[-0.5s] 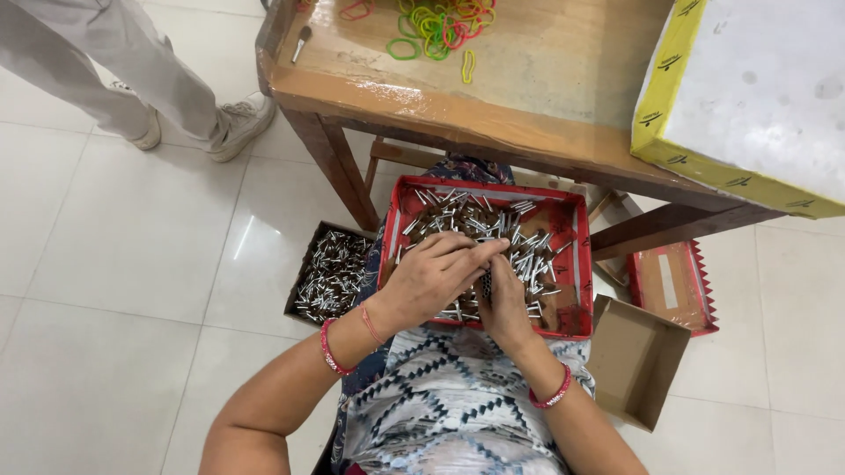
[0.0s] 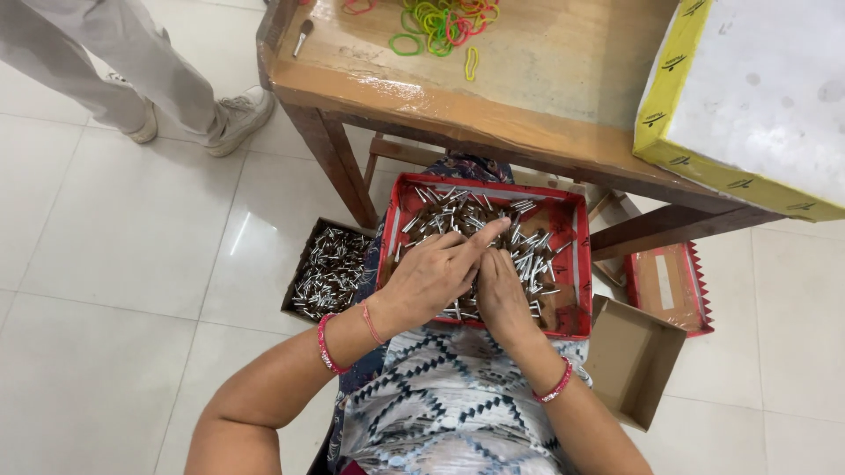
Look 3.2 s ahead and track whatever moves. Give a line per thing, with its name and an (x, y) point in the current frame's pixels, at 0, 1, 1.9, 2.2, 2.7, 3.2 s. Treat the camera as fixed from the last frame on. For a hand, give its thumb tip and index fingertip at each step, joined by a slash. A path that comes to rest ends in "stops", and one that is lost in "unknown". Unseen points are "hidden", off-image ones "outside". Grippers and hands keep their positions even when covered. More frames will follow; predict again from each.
left hand: (474, 271)/(504, 218) (428, 228)/(432, 219) (439, 266)/(466, 231) (449, 270)/(463, 242) (415, 261)/(423, 237) (398, 261)/(398, 236)
right hand: (481, 278)/(475, 261) (476, 273)/(476, 251) (466, 271)/(468, 258) (467, 269)/(472, 239) (468, 269)/(474, 241) (570, 273)/(582, 248)

